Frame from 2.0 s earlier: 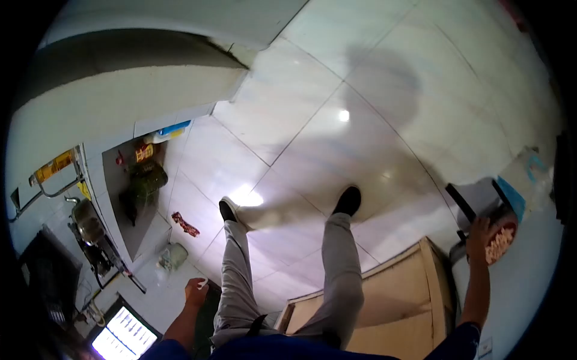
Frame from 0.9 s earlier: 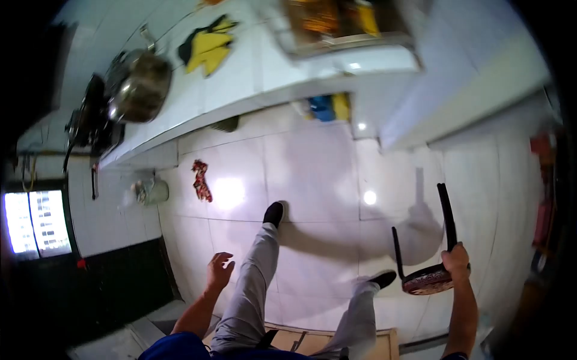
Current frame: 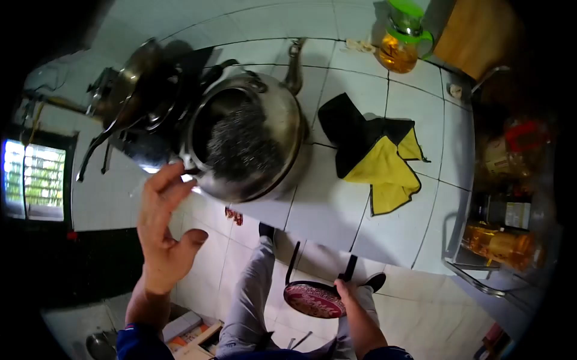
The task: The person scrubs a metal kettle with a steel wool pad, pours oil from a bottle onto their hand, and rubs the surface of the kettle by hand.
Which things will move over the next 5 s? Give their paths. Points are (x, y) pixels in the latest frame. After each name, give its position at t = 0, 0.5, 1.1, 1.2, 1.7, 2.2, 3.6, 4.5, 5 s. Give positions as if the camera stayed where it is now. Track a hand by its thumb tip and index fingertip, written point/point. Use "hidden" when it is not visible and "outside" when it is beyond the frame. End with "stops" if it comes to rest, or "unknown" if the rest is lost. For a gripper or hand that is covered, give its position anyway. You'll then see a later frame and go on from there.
small round stool with red patterned seat: (316, 297) (288, 297) (292, 277) (296, 276) hidden hidden hidden hidden hidden
steel wool pad: (242, 146) (248, 147) (250, 146) (250, 146) (239, 187) (313, 251) (189, 237) (195, 248) (172, 230)
metal kettle with black handle: (245, 135) (245, 135) (245, 135) (245, 135) (245, 135) (259, 155) (230, 154) (232, 155) (226, 154)
left hand: (206, 225)/(191, 183) (248, 165)/(213, 119) (249, 159)/(234, 123) (251, 165)/(232, 125) (215, 187)/(233, 143) (245, 199)/(240, 185) (164, 182)/(200, 182) (165, 194)/(197, 200) (174, 193)/(198, 200)
right hand: (335, 282)/(340, 285) (309, 282)/(310, 288) (306, 274)/(310, 279) (309, 271)/(313, 275) (233, 202)/(225, 174) (296, 259)/(319, 248) (202, 243)/(181, 242) (199, 256)/(184, 253) (180, 238)/(167, 231)

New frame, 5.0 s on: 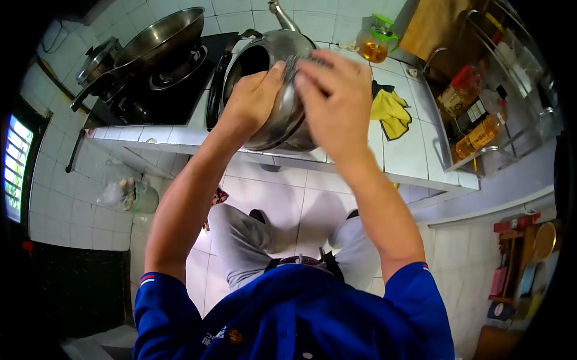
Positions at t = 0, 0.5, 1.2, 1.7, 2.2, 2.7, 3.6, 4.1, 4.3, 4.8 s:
steel wool pad: (305, 70) (300, 117) (310, 68) (296, 118) (292, 100) (329, 74) (321, 103) (284, 108) (275, 104) (314, 98)
left hand: (279, 68)/(278, 96) (275, 59)/(277, 90) (261, 63)/(277, 88) (248, 60)/(264, 81) (237, 62)/(258, 81) (228, 62)/(251, 82) (231, 69)/(243, 79) (241, 62)/(243, 74) (256, 63)/(254, 73) (265, 66)/(258, 81)
right hand: (305, 84)/(304, 66) (290, 131)/(285, 119) (301, 81)/(303, 61) (287, 129)/(287, 114) (291, 109)/(289, 100) (322, 78)/(327, 67) (313, 111)/(321, 92) (279, 123)/(278, 107) (272, 117)/(271, 113) (305, 97)/(308, 98)

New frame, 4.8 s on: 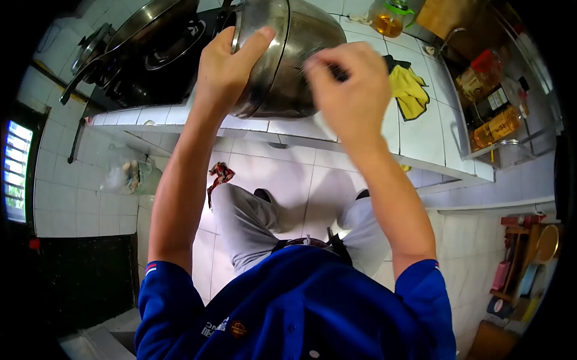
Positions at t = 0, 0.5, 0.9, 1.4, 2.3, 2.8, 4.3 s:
steel wool pad: (325, 68) (323, 65) (332, 63) (342, 54) (364, 124) (343, 110) (342, 97)
metal kettle with black handle: (284, 59) (278, 54) (276, 57) (271, 58) (274, 59) (281, 51) (285, 55)
left hand: (265, 33)/(257, 51) (251, 35)/(255, 48) (247, 34)/(249, 47) (234, 32)/(242, 43) (226, 17)/(238, 22) (256, 25)/(259, 32) (274, 29)/(272, 43)
right hand: (313, 67)/(317, 68) (320, 64)/(322, 64) (325, 57)/(328, 61) (338, 52)/(342, 48) (362, 113)/(367, 109) (329, 117)/(341, 101) (333, 105)/(345, 88)

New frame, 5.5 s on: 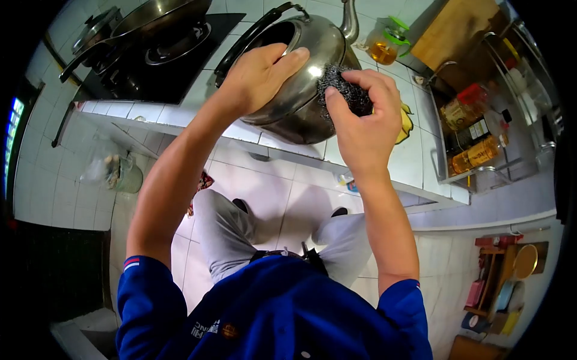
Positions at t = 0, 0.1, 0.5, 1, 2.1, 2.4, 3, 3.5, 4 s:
steel wool pad: (343, 92) (350, 92) (354, 94) (361, 97) (333, 110) (351, 89) (334, 117) (342, 103) (343, 79)
metal kettle with black handle: (293, 77) (292, 77) (297, 82) (301, 85) (296, 81) (302, 82) (307, 83) (309, 82) (304, 80)
left hand: (305, 54)/(278, 76) (303, 59)/(279, 83) (304, 70)/(279, 92) (306, 79)/(281, 95) (296, 73)/(284, 88) (298, 75)/(281, 91) (297, 77)/(288, 91) (296, 75)/(292, 88) (286, 69)/(283, 87)
right hand: (332, 93)/(346, 77) (340, 90)/(355, 82) (351, 82)/(362, 79) (353, 88)/(366, 86) (325, 100)/(341, 98) (347, 74)/(357, 76) (320, 121)/(333, 120) (329, 106)/(345, 107) (335, 72)/(349, 73)

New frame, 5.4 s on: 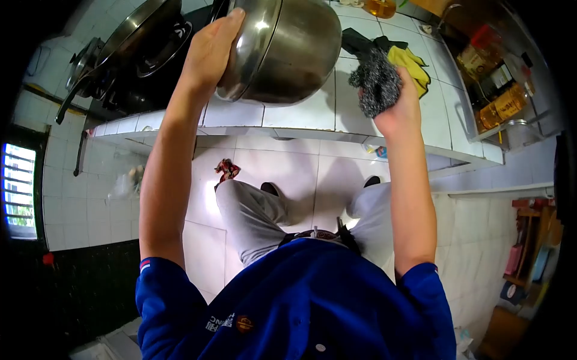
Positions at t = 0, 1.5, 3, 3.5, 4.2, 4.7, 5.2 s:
steel wool pad: (376, 83) (378, 97) (390, 76) stops
oil bottle with red handle: (480, 54) (480, 54) (480, 54) (480, 54) (480, 54) (471, 47) (460, 54)
orange bottle cap: hidden hidden hidden hidden hidden (496, 19) (473, 0)
left hand: (238, 13)/(245, 36) outside outside (398, 34)/(401, 35) (399, 69)/(395, 68) (404, 67)/(401, 66) (347, 18)/(379, 26)
right hand: (391, 64)/(377, 62) (381, 81)/(377, 78) (407, 53)/(402, 53) (437, 81)/(418, 74) (466, 22)/(474, 29) (477, 28)/(477, 35) (480, 39)/(475, 48)

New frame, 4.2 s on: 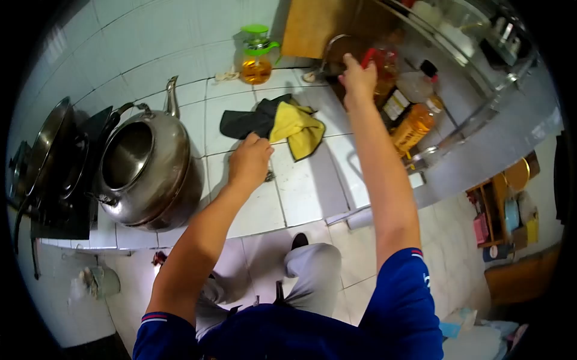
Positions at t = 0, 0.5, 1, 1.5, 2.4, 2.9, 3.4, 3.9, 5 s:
oil bottle with red handle: (383, 72) (357, 81) (320, 122) (272, 196) (282, 197) (282, 197) (287, 191) (284, 187) (289, 180)
orange bottle cap: hidden (383, 35) (327, 41) (281, 112) hidden hidden hidden (299, 136) (324, 201)
left hand: (270, 149)/(267, 150) (271, 150)/(268, 149) (173, 152)/(214, 137) (164, 199)/(190, 186) (202, 206)/(222, 200) (240, 212)/(241, 191) (296, 202)/(264, 165) (294, 201)/(263, 162) (175, 179)/(218, 157)
right hand: (346, 55)/(359, 58) (359, 57)/(362, 65) (341, 95)/(337, 109) (303, 179)/(296, 185) (286, 139)/(334, 132) (286, 143)/(319, 129) (294, 141)/(318, 126) (307, 141)/(292, 119) (337, 161)/(311, 165)

